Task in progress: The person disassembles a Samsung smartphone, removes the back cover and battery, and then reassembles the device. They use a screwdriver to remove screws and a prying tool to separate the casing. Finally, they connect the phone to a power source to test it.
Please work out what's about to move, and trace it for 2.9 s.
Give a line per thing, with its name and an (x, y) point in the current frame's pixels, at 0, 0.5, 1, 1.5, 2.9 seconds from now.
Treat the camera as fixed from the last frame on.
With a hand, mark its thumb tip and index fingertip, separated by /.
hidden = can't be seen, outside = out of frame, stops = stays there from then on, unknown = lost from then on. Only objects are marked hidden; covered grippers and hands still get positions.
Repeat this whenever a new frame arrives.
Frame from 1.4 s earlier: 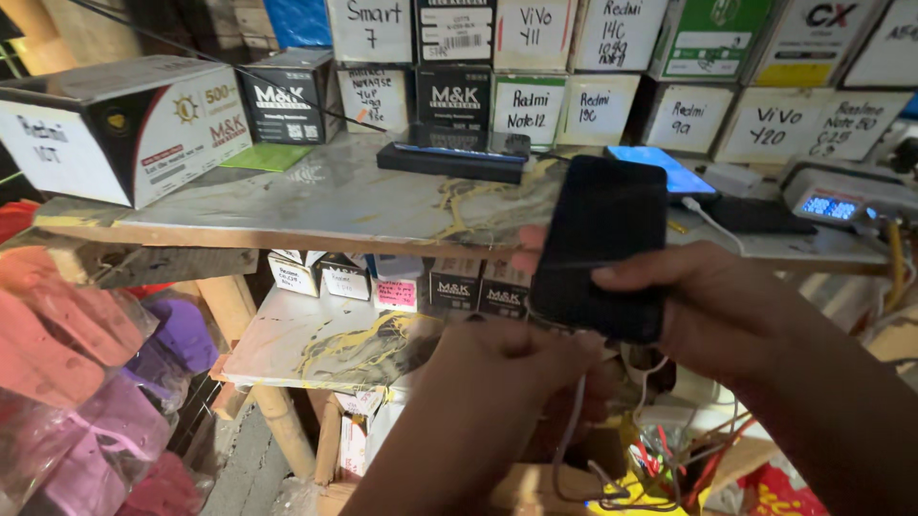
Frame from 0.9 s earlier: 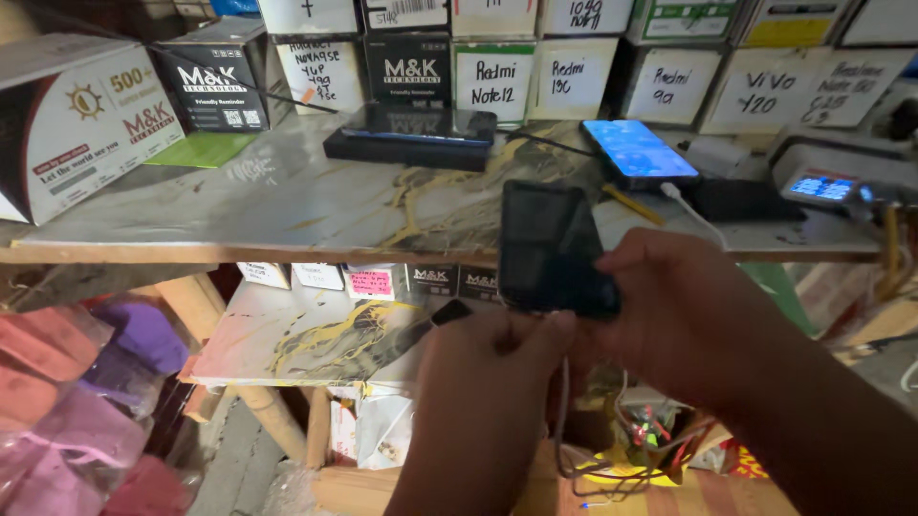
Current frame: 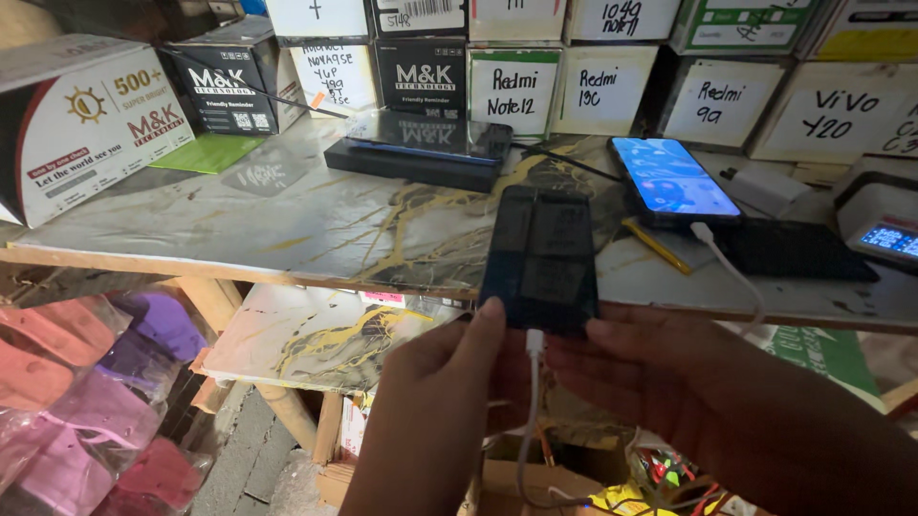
left hand: (493, 300)/(525, 351) (489, 298)/(523, 345) (458, 281)/(518, 337) (412, 295)/(482, 339) unknown
right hand: (604, 318)/(568, 326) (603, 317)/(569, 331) (609, 318)/(565, 326) (606, 372)/(580, 358) unknown

